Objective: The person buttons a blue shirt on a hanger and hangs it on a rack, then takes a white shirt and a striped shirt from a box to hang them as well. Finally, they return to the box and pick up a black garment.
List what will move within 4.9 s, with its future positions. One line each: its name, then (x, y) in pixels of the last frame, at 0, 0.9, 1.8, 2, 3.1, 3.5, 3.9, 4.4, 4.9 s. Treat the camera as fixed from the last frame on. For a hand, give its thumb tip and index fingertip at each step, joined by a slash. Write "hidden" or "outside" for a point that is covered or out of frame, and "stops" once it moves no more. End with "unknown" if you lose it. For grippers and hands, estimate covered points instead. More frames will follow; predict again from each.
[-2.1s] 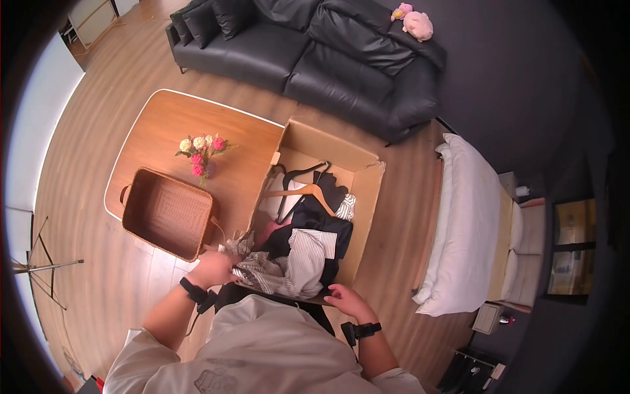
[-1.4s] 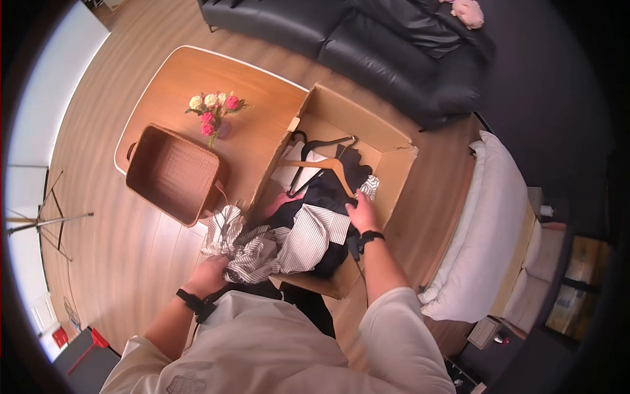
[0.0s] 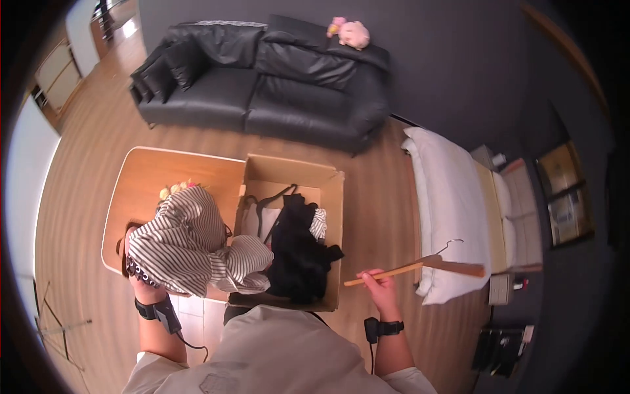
striped shirt: (194, 246) outside outside outside outside outside outside outside outside
wooden hanger: (431, 262) outside outside outside outside hidden hidden hidden hidden
left hand: (137, 248)/(145, 239) outside outside outside outside outside outside outside outside
right hand: (364, 275)/(365, 276) outside outside outside outside outside unknown

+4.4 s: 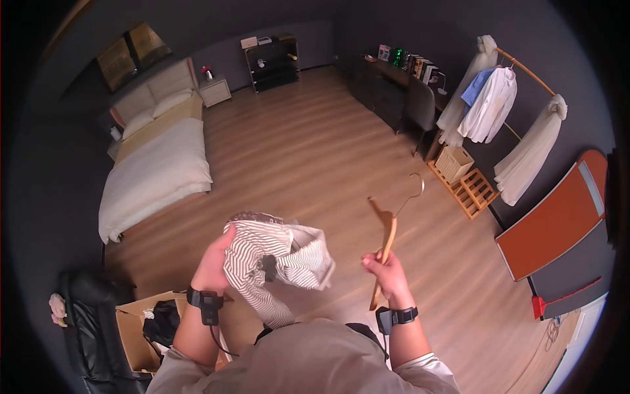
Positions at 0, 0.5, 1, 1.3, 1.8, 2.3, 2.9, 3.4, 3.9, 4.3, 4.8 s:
striped shirt: (273, 263) (224, 264) (280, 265) (293, 254) (278, 253) (278, 248) (311, 265) (288, 270) (267, 276) (262, 270) (296, 279)
wooden hanger: (390, 220) (318, 240) (393, 197) (391, 188) (408, 190) (402, 198) (365, 199) (389, 226) (332, 220) (304, 234) (337, 233)
left hand: (233, 224)/(257, 227) (180, 216)/(218, 211) (226, 247)/(232, 243) (241, 247)/(243, 243) (225, 237)/(227, 230) (228, 235)/(221, 230) (293, 283)/(285, 240) (264, 255)/(282, 256) (264, 257)/(270, 276) (255, 257)/(259, 261) (261, 261)/(258, 245)
right hand: (366, 260)/(376, 256) (305, 286)/(313, 274) (352, 234)/(360, 236) (356, 232)/(367, 232) (363, 226)/(374, 225) (363, 234)/(374, 234) (329, 251)/(343, 246) (366, 264)/(374, 260) (305, 277)/(317, 267) (292, 284)/(304, 276) (311, 267)/(322, 268)

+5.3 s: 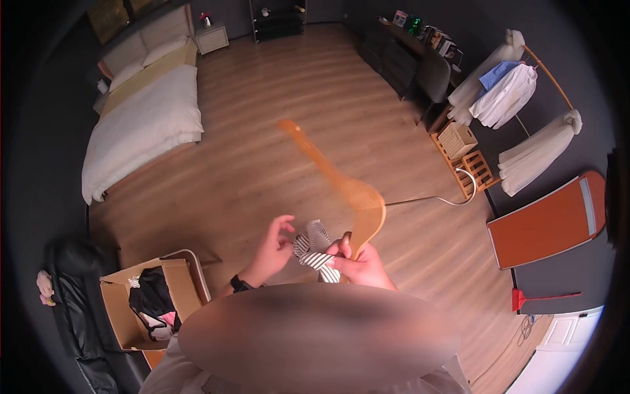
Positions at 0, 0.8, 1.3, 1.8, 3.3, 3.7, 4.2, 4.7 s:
striped shirt: (316, 254) (285, 252) (250, 239) (330, 258) (202, 276) (169, 255) (235, 193) (379, 118)
wooden hanger: (368, 205) (332, 221) (301, 267) (351, 268) (196, 291) (157, 254) (223, 184) (346, 115)
left hand: (295, 249)/(294, 221) (258, 241)/(264, 244) (229, 227)/(241, 228) (323, 269)/(328, 254) (187, 299)/(185, 278) (149, 264)/(157, 247) (213, 191)/(223, 176) (341, 116)/(334, 112)
right hand: (328, 259)/(344, 255) (333, 252)/(334, 245) (344, 289)/(339, 275) (351, 275)/(350, 261) (257, 271)/(245, 253) (197, 266)/(189, 235) (274, 189)/(273, 184) (417, 126)/(422, 130)

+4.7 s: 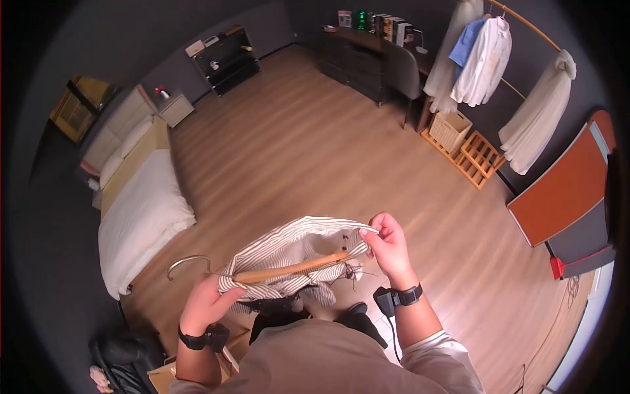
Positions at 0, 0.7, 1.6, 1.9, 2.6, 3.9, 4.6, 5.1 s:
striped shirt: (295, 258) (315, 117) (427, 93) (466, 99) (503, 94) (514, 62) (512, 48) (503, 42)
wooden hanger: (252, 277) (299, 111) (431, 83) (472, 94) (507, 84) (522, 56) (513, 36) (507, 32)
left hand: (242, 289)/(240, 276) (290, 126)/(296, 105) (416, 81)/(413, 77) (453, 90)/(446, 84) (493, 77)/(488, 75) (507, 47)/(501, 44) (505, 39)/(500, 35) (494, 32)/(491, 28)
right hand: (359, 231)/(367, 232) (341, 112)/(346, 97) (442, 97)/(442, 108) (486, 105)/(482, 117) (519, 110)/(521, 100) (527, 71)/(528, 73) (517, 45)/(517, 44) (514, 41)/(512, 39)

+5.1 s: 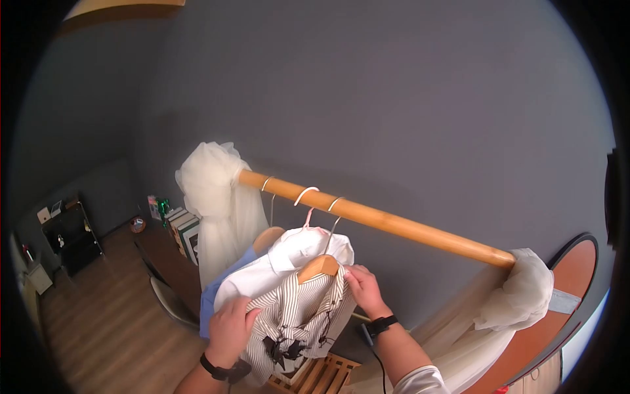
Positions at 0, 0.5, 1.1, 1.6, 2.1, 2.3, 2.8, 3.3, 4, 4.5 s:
striped shirt: (297, 319) (313, 300) (318, 303) (329, 311) (334, 315) (328, 314) (331, 311) (329, 315) (323, 320) (330, 322)
left hand: (258, 311)/(248, 304) (304, 329)/(311, 317) (318, 334)/(316, 327) (313, 330)/(314, 326) (328, 346)/(324, 338) (326, 343)/(313, 342) (342, 347)/(336, 343) (327, 355)/(321, 353) (328, 360)/(327, 356) (334, 356)/(336, 356)
right hand: (346, 275)/(343, 268) (312, 318)/(327, 311) (328, 314)/(332, 313) (337, 333)/(337, 333) (340, 340)/(339, 341) (342, 339)/(340, 339) (338, 340)/(337, 340) (340, 345)/(336, 337) (333, 342)/(333, 343) (341, 339)/(345, 347)

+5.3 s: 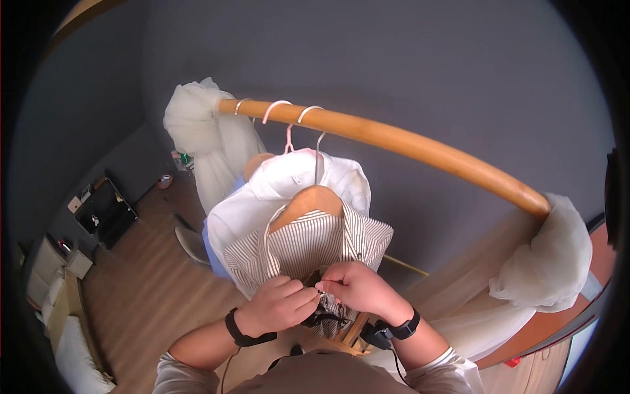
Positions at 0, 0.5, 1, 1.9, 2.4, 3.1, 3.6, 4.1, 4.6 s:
striped shirt: (309, 254) (284, 253) (269, 245) (276, 241) (277, 235) (263, 239) (251, 239) (253, 232) (257, 228)
left hand: (308, 301)/(310, 299) (288, 297)/(291, 293) (271, 283)/(274, 279) (263, 280)/(270, 269) (255, 267)/(254, 265) (244, 273)/(247, 267) (254, 271)/(255, 267) (258, 266)/(260, 262) (261, 259)/(264, 254)
right hand: (319, 283)/(326, 287) (298, 283)/(291, 271) (288, 272)/(282, 251) (288, 267)/(287, 250) (305, 267)/(294, 246) (291, 258)/(295, 249) (271, 261)/(273, 254) (276, 263)/(271, 253) (281, 262)/(273, 249)

